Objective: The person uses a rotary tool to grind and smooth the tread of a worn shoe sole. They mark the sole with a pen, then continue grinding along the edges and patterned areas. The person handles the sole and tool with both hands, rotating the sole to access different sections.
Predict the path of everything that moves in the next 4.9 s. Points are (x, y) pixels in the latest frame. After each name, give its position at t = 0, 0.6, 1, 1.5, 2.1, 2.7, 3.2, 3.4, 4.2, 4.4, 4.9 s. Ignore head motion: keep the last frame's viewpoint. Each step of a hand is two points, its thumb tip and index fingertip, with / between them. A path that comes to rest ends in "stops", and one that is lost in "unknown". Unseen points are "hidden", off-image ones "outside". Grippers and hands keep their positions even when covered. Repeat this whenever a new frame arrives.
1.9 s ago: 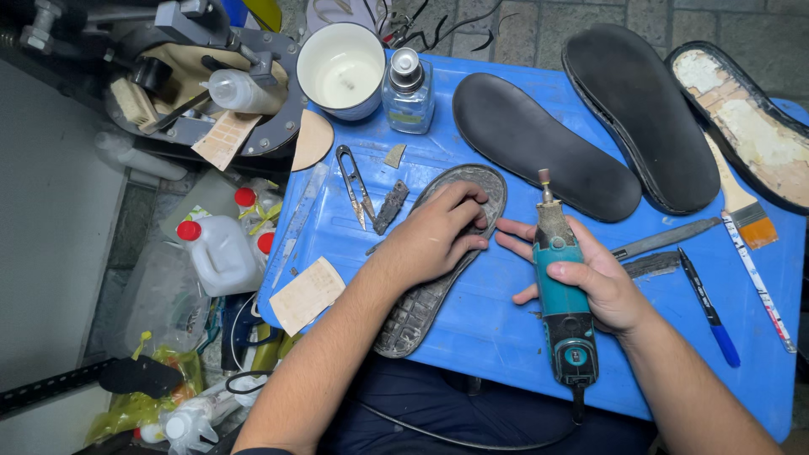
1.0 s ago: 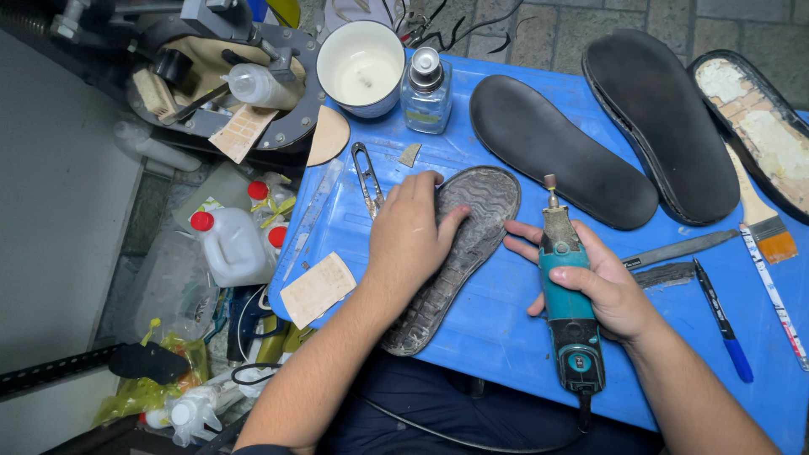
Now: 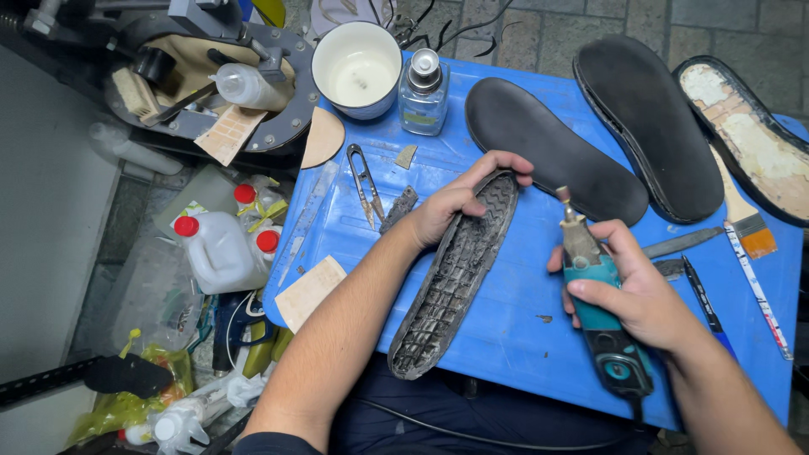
teal rotary tool: (599, 301) (592, 285) (590, 295) (592, 294) (590, 297) (585, 317) stops
right hand: (570, 281)/(571, 239) (551, 303)/(540, 238) (547, 310)/(534, 247) (550, 310)/(538, 247) (548, 312)/(534, 248) (542, 330)/(530, 263) (540, 331)/(527, 265) (539, 334)/(523, 267) (543, 332)/(527, 266) (543, 331)/(528, 265) (544, 327)/(532, 261)

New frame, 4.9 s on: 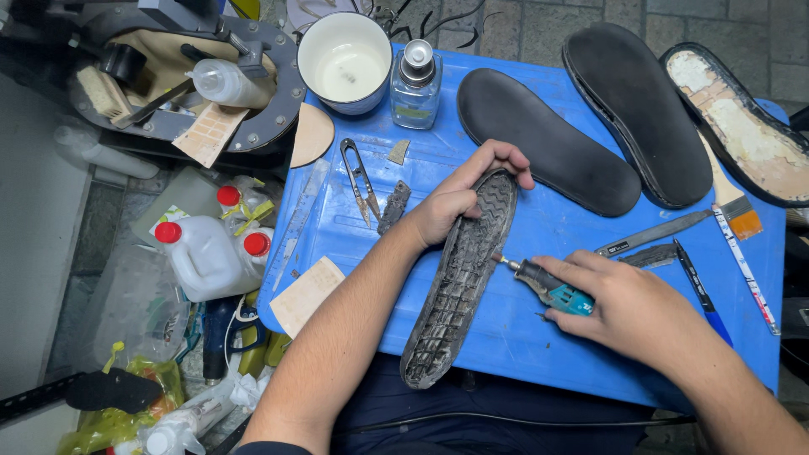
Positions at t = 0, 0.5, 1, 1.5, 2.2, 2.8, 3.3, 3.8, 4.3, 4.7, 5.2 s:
worn gray treaded shoe sole: (463, 277) (464, 277) (464, 277) (464, 277) (463, 279) (463, 281) (460, 281) (459, 283) (447, 282) (435, 283) (429, 289)
teal rotary tool: (583, 307) (585, 303) (585, 307) (585, 307) (582, 318) (579, 331) (595, 290) (590, 296) (587, 298) (574, 299) (568, 301)
left hand: (475, 211)/(523, 162) (476, 213)/(523, 162) (476, 215)/(524, 159) (475, 214)/(523, 158) (478, 220)/(526, 162) (478, 220)/(526, 162) (481, 224)/(534, 171) (482, 228)/(537, 174) (473, 229)/(527, 181) (471, 232)/(519, 197) (461, 238)/(545, 203)
right hand: (545, 321)/(530, 256) (548, 320)/(531, 252) (548, 322)/(531, 255) (557, 319)/(533, 256) (551, 334)/(529, 270) (552, 345)/(521, 283) (560, 302)/(547, 239) (557, 308)/(538, 245) (549, 310)/(532, 247) (533, 308)/(526, 247) (529, 308)/(521, 249)

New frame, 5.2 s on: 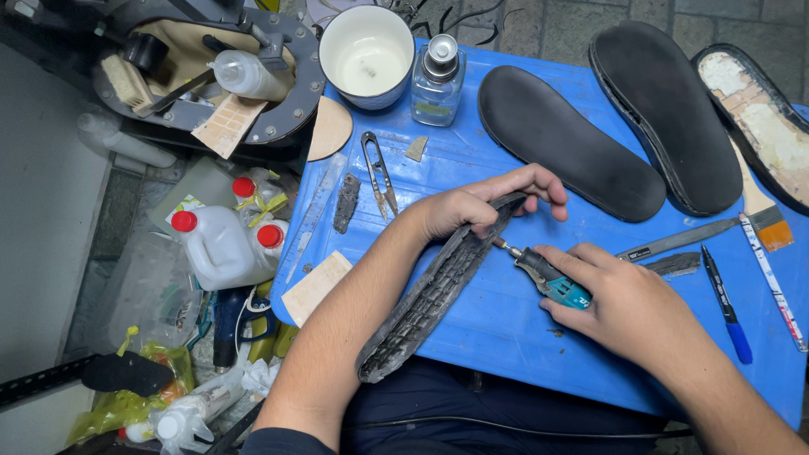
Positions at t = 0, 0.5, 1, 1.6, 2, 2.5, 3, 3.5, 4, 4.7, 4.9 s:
teal rotary tool: (580, 302) (574, 310) (571, 315) (567, 318) (565, 319) (573, 307) (573, 303) (573, 308) stops
left hand: (472, 235)/(560, 201) (468, 231)/(552, 197) (469, 231)/(548, 193) (465, 230)/(545, 195) (466, 229)/(543, 196) (465, 230)/(544, 195) (464, 229)/(544, 193) (467, 228)/(545, 195) (465, 228)/(542, 192) stops
right hand: (539, 308)/(533, 247) (533, 314)/(524, 256) (531, 318)/(523, 259) (529, 319)/(520, 260) (530, 318)/(520, 260) (537, 307)/(535, 247) (542, 305)/(535, 244) (536, 308)/(533, 247) (534, 308)/(534, 248) (529, 318)/(525, 258) (530, 314)/(528, 252)

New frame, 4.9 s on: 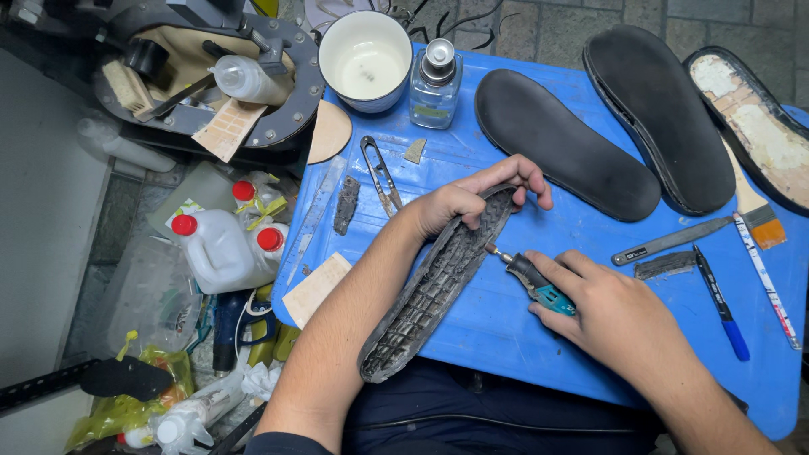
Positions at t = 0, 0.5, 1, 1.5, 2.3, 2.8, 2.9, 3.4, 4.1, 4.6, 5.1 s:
worn gray treaded shoe sole: (439, 282) (437, 282) (438, 282) (437, 281) (447, 270) (447, 272) (447, 272) (447, 273) (447, 273) (450, 259) (454, 259)
teal rotary tool: (569, 310) (565, 314) (566, 317) (563, 312) (579, 298) (575, 302) (573, 303) (572, 303) (573, 307) (645, 291) (639, 250)
left hand: (464, 225)/(536, 190) (463, 226)/(535, 189) (463, 225)/(536, 188) (463, 225)/(533, 187) (468, 215)/(536, 157) (466, 220)/(544, 158) (466, 220)/(543, 157) (467, 220)/(542, 160) (467, 222)/(544, 164) (461, 192)/(495, 132) (591, 345)/(577, 278)
right hand: (529, 313)/(526, 251) (526, 315)/(522, 257) (525, 317)/(519, 260) (526, 309)/(523, 250) (539, 303)/(536, 241) (535, 305)/(534, 245) (535, 306)/(532, 245) (535, 307)/(530, 248) (535, 311)/(530, 250) (621, 270)/(605, 228) (658, 211)/(645, 175)

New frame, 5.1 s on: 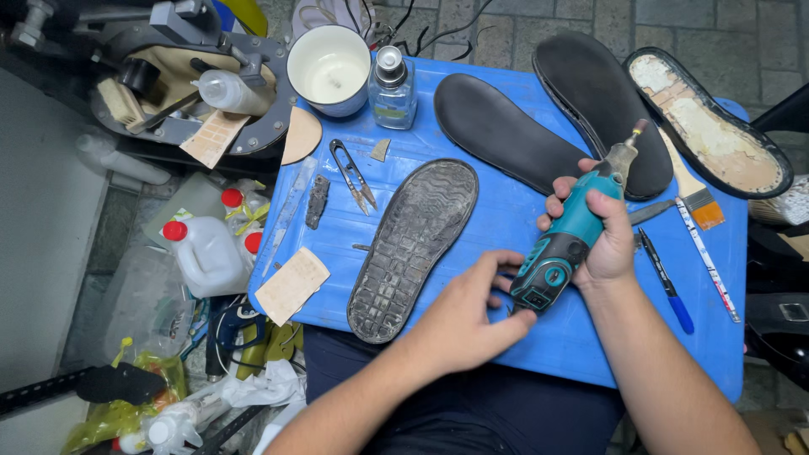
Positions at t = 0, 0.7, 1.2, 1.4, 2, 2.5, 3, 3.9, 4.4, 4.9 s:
worn gray treaded shoe sole: (410, 249) (410, 249) (410, 249) (421, 246) (439, 191) (455, 201) (451, 206) stops
teal rotary tool: (576, 231) (580, 240) (572, 248) (566, 248) (561, 259) (555, 249) (553, 247) (536, 264) stops
left hand: (531, 320)/(520, 259) (568, 292)/(536, 256) (544, 301)/(528, 269) (444, 241)/(394, 211) (444, 171)/(443, 122) (448, 193)/(468, 110) (444, 188)/(478, 113) (445, 191)/(479, 121) stops
right hand: (595, 195)/(586, 164) (588, 212)/(581, 177) (583, 221)/(576, 189) (572, 222)/(567, 186) (561, 230)/(564, 201) (515, 264)/(517, 203) (515, 259)/(518, 200) (498, 274)/(497, 214) (507, 275)/(501, 214) (508, 269)/(504, 210)

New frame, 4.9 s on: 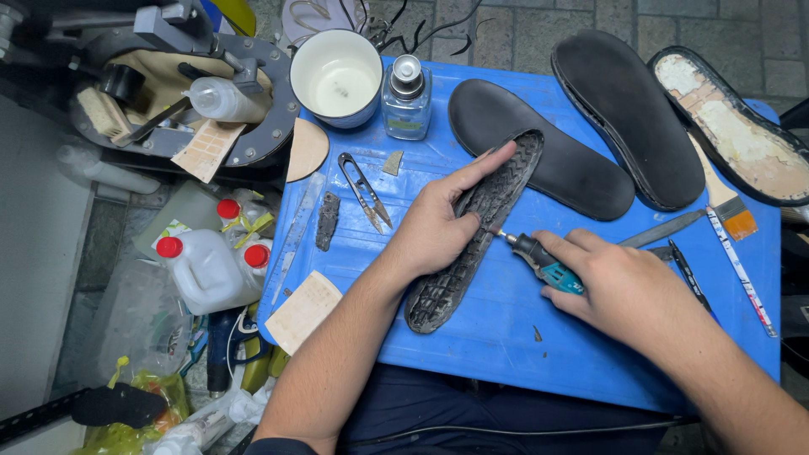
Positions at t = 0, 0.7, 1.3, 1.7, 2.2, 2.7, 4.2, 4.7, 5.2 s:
worn gray treaded shoe sole: (478, 233) (478, 232) (477, 232) (479, 233) (478, 231) (478, 231) (478, 195) (495, 195) (495, 202)
teal rotary tool: (574, 287) (569, 303) (569, 301) (569, 308) (566, 314) (565, 315) (585, 311) (587, 304) (580, 299)
left hand: (475, 218)/(513, 145) (470, 219)/(514, 146) (470, 220)/(513, 146) (471, 219)/(515, 146) (470, 219)/(513, 145) (469, 218)/(512, 145) (472, 218)/(454, 118) (490, 219)/(508, 157) (482, 222)/(518, 161)
right hand: (542, 298)/(534, 235) (537, 312)/(521, 247) (547, 310)/(523, 245) (548, 317)/(520, 249) (552, 326)/(523, 259) (545, 327)/(523, 262) (545, 328)/(544, 260) (549, 313)/(539, 242) (555, 307)/(537, 241)

